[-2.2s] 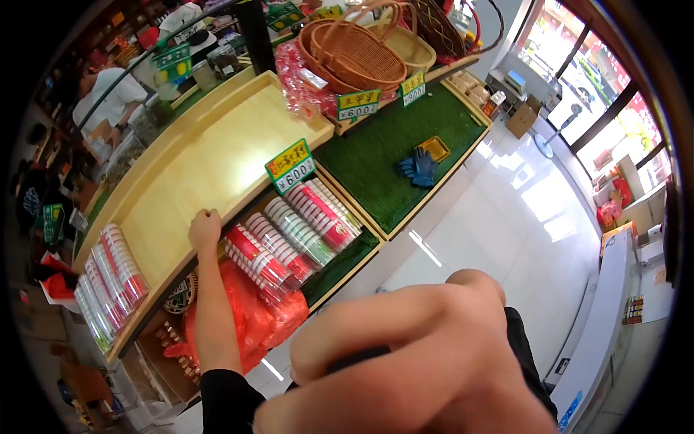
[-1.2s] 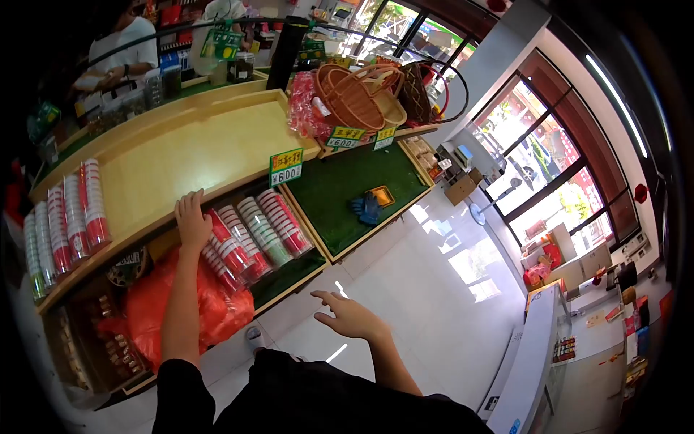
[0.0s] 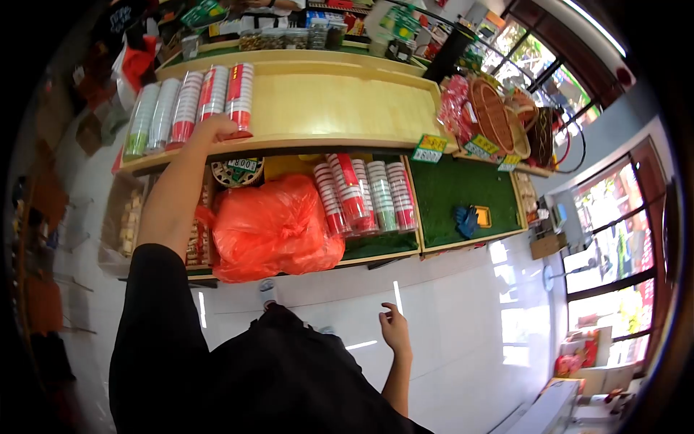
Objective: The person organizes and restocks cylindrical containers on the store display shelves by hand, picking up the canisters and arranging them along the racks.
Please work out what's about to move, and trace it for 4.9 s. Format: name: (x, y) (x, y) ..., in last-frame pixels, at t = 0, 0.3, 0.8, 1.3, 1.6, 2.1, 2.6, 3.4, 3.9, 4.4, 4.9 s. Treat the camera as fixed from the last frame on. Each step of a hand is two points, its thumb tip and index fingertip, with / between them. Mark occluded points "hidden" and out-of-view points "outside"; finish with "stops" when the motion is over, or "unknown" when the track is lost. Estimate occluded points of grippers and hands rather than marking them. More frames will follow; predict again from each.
red paper cup sleeve with label: (240, 98) (240, 98) (243, 98) (244, 94) (258, 86) (362, 215) (389, 193) (376, 190) stops
left hand: (233, 134)/(228, 130) (232, 141)/(228, 137) (237, 148)/(236, 145) (251, 146)/(249, 148) (261, 154)/(251, 144) (372, 270)/(373, 263) (374, 222)/(369, 204) (314, 292)/(315, 288) (262, 298)/(265, 294) (227, 376)/(230, 375) (262, 389)/(265, 388)
right hand: (380, 314)/(384, 305) (321, 233)/(327, 206) (238, 114)/(269, 98) (241, 114)/(272, 101) (252, 124)/(277, 100) (376, 252)/(389, 224) (391, 218)/(401, 207) (396, 209)/(407, 206) (325, 277)/(328, 277) (295, 262)/(300, 259) (314, 320)/(314, 319)

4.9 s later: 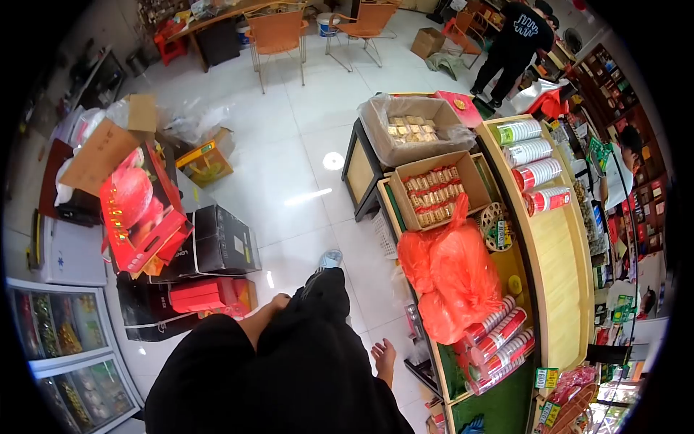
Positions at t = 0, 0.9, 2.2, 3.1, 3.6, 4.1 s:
left hand: (291, 298)/(290, 300) (283, 246)/(284, 250) (315, 248)/(313, 250) (346, 227)/(344, 234) (347, 202)/(343, 212) (337, 215)/(330, 222)
right hand: (386, 339)/(383, 338) (413, 276)/(410, 276) (404, 314)/(401, 313) (413, 311)/(410, 312) (425, 284)/(419, 289) (415, 289)/(411, 292)

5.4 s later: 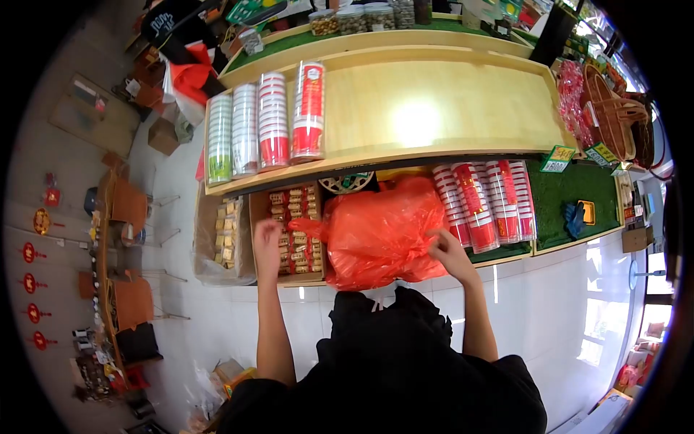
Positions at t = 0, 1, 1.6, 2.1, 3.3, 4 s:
red paper cup sleeve with label: (308, 111) (320, 96) (421, 222) (448, 211) stops
left hand: (279, 231)/(278, 226) (337, 147)/(309, 125) (421, 281)/(412, 250) (446, 255)/(437, 230) (417, 319)/(418, 310) (160, 290)/(151, 285)
right hand: (428, 251)/(424, 236) (329, 142)/(343, 116) (439, 280)/(453, 243) (462, 251)/(471, 233) (463, 291)/(457, 287) (465, 231)/(458, 224)

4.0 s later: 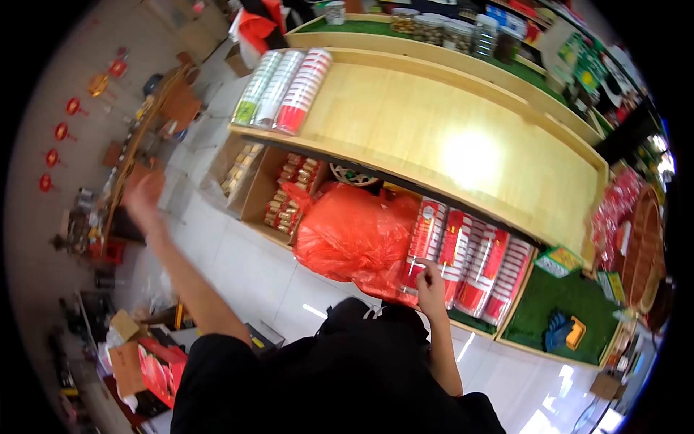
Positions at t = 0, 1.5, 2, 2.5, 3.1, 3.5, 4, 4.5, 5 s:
red and white striped cup sleeve: (303, 91) (320, 127) (432, 282) (506, 296) (505, 286) stops
white paper cup sleeve: (276, 89) (276, 89) (276, 89) (276, 89) (276, 89) (282, 84) (285, 85) (308, 95) (381, 297)
left hand: (145, 185)/(143, 179) (291, 179)/(312, 152) (410, 312)/(419, 300) (470, 346)/(485, 315) (366, 226)/(355, 198) (278, 116)/(259, 99) (275, 118)/(257, 101) (287, 169)/(266, 127) (361, 353)/(366, 304)
right hand: (419, 273)/(416, 263) (309, 184)/(338, 148) (418, 337)/(449, 317) (492, 327)/(511, 318) (500, 318)/(512, 311) (459, 242)/(460, 234) (275, 107)/(296, 97) (300, 147)/(327, 121) (373, 340)/(401, 320)

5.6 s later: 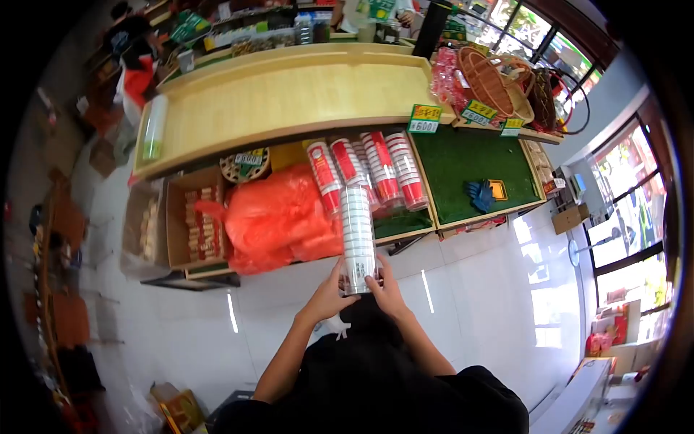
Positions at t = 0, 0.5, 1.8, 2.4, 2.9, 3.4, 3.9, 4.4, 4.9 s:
white paper cup sleeve: (358, 239) (348, 199) (347, 175) stops
left hand: (358, 297)/(342, 254) (358, 245)/(334, 214) (340, 319)/(338, 317) (291, 331)/(291, 334) (293, 272)/(291, 276) (259, 229)/(263, 234) (143, 167)/(140, 165) (145, 144)/(142, 144) (149, 143)/(147, 140)
right hand: (367, 278)/(378, 254) (368, 216)/(370, 206) (346, 249)/(342, 246) (368, 262)/(365, 260) (355, 216)/(350, 217) (363, 219)/(357, 214) (295, 167)/(292, 169) (150, 143)/(164, 131) (153, 145)/(165, 124)

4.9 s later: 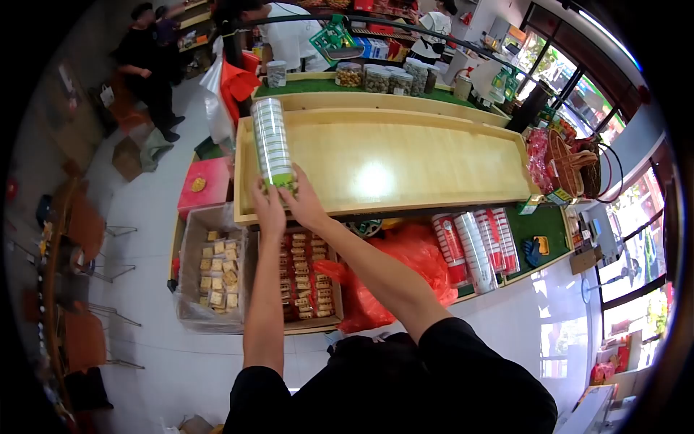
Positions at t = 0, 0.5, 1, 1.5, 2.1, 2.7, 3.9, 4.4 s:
white paper cup sleeve: (475, 252) (475, 252) (475, 252) (471, 249) (476, 251) (480, 252) (488, 240) (486, 242)
green paper cup sleeve: (273, 145) (404, 247) (481, 243) (512, 254) (504, 247) (503, 251) (515, 244) (521, 244)
left hand: (271, 185)/(260, 176) (397, 292)/(384, 270) (478, 280)/(472, 260) (500, 287)/(493, 268) (497, 291)/(502, 265) (499, 287)/(507, 265) (514, 233)/(507, 224) (515, 233)/(498, 228)
right hand: (280, 189)/(295, 163) (409, 303)/(423, 275) (498, 286)/(505, 271) (519, 279)/(520, 270) (509, 273)/(511, 260) (513, 264)/(511, 256) (530, 240)/(520, 237) (534, 239)/(523, 235)

